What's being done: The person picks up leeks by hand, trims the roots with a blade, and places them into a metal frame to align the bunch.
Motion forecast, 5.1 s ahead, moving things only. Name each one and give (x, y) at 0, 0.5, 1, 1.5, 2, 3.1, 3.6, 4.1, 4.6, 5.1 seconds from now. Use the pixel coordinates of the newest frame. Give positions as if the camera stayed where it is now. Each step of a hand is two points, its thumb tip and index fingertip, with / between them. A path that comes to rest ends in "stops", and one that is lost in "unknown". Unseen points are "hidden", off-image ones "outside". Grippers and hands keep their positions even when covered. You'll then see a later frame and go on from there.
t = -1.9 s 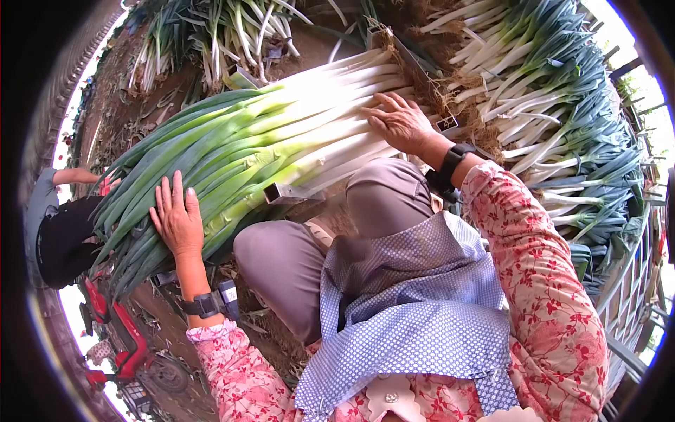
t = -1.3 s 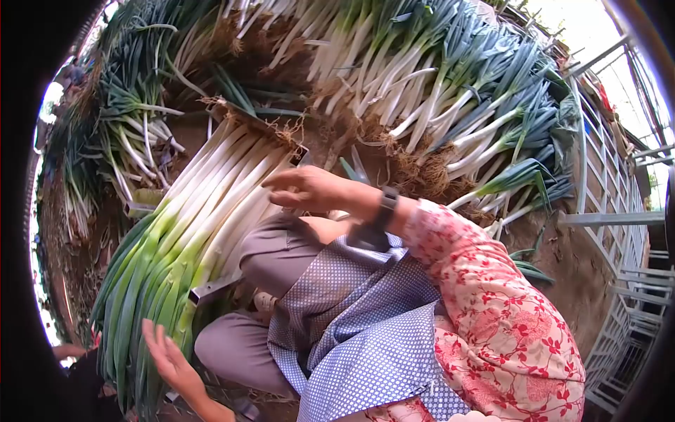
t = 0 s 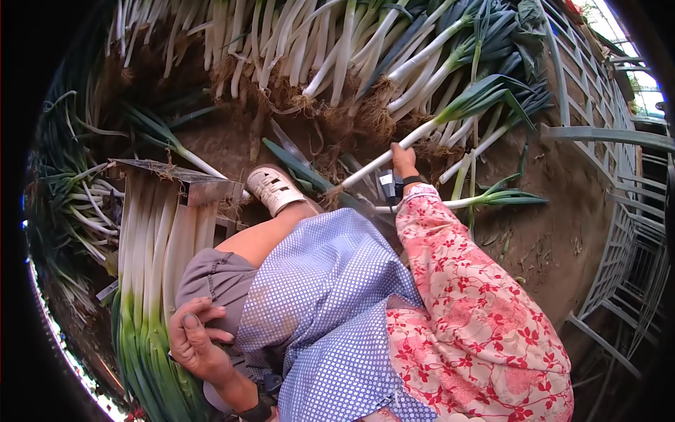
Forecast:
long leek with green leaves: (430, 126) (437, 94) (80, 366) (154, 349) (162, 341) (169, 310) stops
left hand: (183, 318)/(196, 303) (187, 324)/(197, 313) (177, 411)/(161, 401) (171, 379)/(147, 373) (174, 366)/(155, 355) (186, 393)/(155, 393) (185, 410)/(170, 417) (176, 418)/(172, 414) (182, 418)/(179, 415) (186, 420)/(180, 417)
right hand: (390, 142)/(396, 146) (441, 83)/(436, 88) unknown

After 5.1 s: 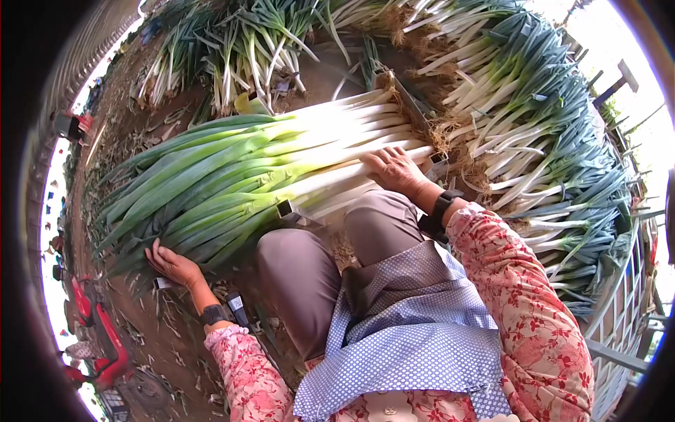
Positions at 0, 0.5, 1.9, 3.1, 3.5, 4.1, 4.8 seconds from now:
slender leek with short leaves: hidden hidden (539, 319) (572, 272) hidden hidden hidden
thick leek with bushy roots: hidden hidden (557, 245) (576, 211) (553, 227) (314, 56) (278, 133)
left hand: (159, 249)/(154, 239) (169, 230)/(147, 223) (289, 217)/(282, 188) (389, 213)/(383, 187) (328, 208)/(319, 178) (268, 194)/(253, 175) (276, 177)/(260, 168)
right hand: (371, 176)/(363, 158) (453, 206)/(450, 189) (528, 307)/(528, 311) (527, 225)/(524, 221) (548, 229)/(547, 226) (331, 75)/(323, 47) (299, 147)/(279, 131)

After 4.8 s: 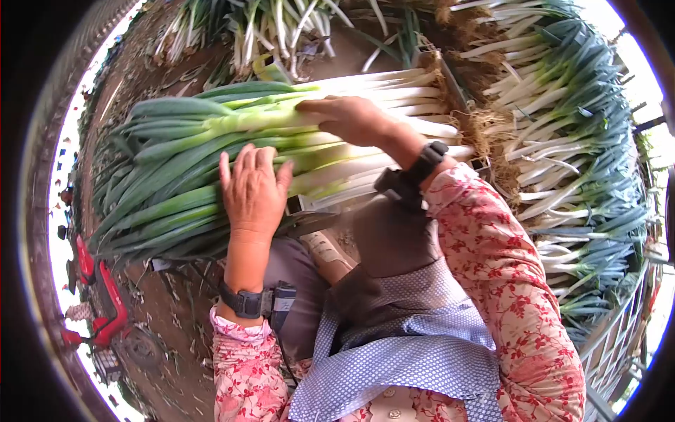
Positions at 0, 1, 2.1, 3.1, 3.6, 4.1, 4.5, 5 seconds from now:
thick leek with bushy roots: (295, 112) (310, 142) (320, 153) stops
left hand: (289, 164)/(270, 152) (289, 169)/(272, 158) (290, 167)/(280, 150) (285, 167)/(276, 152) (283, 167)/(279, 150) (283, 167)/(278, 150) (284, 158)/(279, 151) (273, 158)/(272, 149)
right hand: (321, 128)/(298, 107) (316, 142)/(308, 139) (418, 136)/(414, 130) (471, 110)/(471, 114) (466, 223)/(468, 226) (469, 297)/(471, 295) (484, 278)/(485, 279) (509, 245)/(509, 247)

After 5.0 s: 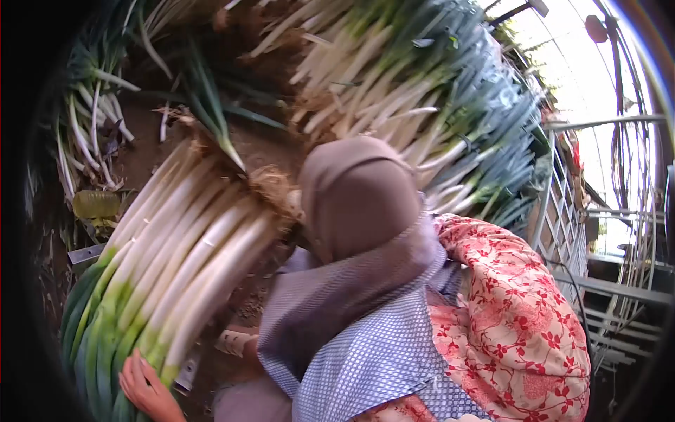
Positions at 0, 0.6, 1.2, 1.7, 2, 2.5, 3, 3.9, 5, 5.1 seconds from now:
leek with blue-green leaves: (451, 150) (460, 147) (471, 143) (495, 114) outside (130, 315) (131, 304) (134, 306) (152, 301) (152, 298)
left hand: (139, 363)/(131, 351) (138, 356)/(129, 351) (137, 356)/(128, 352) (144, 357)/(134, 353) (145, 357)/(132, 355) (146, 359)/(133, 356) (144, 358)/(133, 355) (145, 360)/(133, 359) (132, 340)/(126, 339) (133, 339)/(126, 338)
right hand: (388, 241)/(390, 238) (439, 159)/(439, 163) (449, 152)/(446, 154) (489, 113)/(486, 112) outside (160, 282)/(134, 288) (160, 282)/(136, 274) (157, 293)/(144, 282) (166, 279)/(160, 272) (168, 279)/(162, 272)

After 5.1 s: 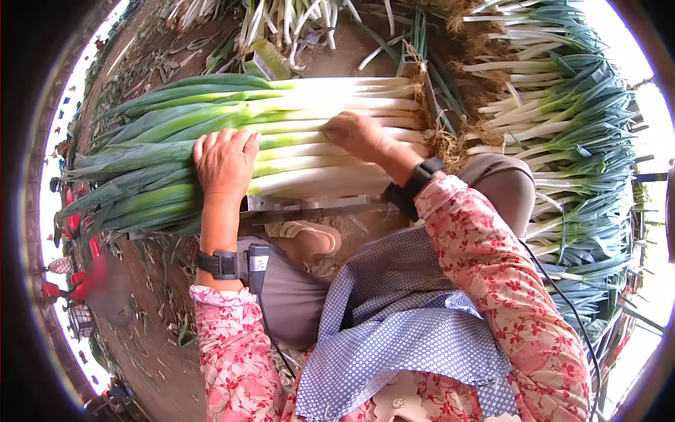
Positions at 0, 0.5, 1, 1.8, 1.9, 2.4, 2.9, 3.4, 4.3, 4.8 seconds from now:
large leek with long leaves: hidden hidden hidden hidden (578, 190) (561, 186) (583, 183) (611, 154) (271, 108) (260, 80)
right hand: (329, 136)/(326, 130) (375, 132)/(373, 124) (439, 115)/(437, 136) (624, 137)/(618, 147) (608, 171)/(603, 178) (528, 181)/(527, 188) (550, 184)/(546, 185) (610, 152)/(604, 148) (327, 116)/(306, 96) (302, 89)/(302, 75)

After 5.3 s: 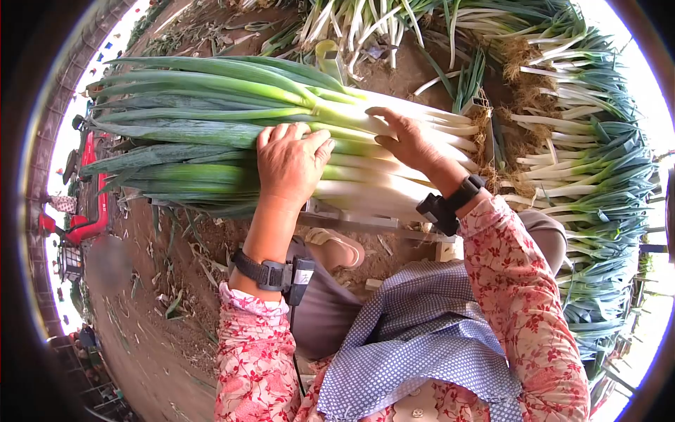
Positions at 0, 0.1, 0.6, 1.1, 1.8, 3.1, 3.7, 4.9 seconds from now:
large leek with long leaves: (337, 112) (337, 113) (337, 107) (354, 127) (346, 133) (352, 130) (354, 129) (350, 134)
left hand: (330, 144)/(324, 135) (330, 143)/(323, 134) (330, 141)/(324, 133) (330, 142)/(321, 122) (314, 122)/(308, 114) (324, 105)/(308, 110) (323, 108)/(311, 110) (311, 119)/(305, 111)
right hand: (380, 139)/(375, 116) (379, 140)/(366, 113) (384, 133)/(372, 110) (370, 140)/(363, 122) (448, 157)/(442, 147) (424, 151)/(428, 148) (514, 173)/(514, 171) (430, 170)/(427, 147)

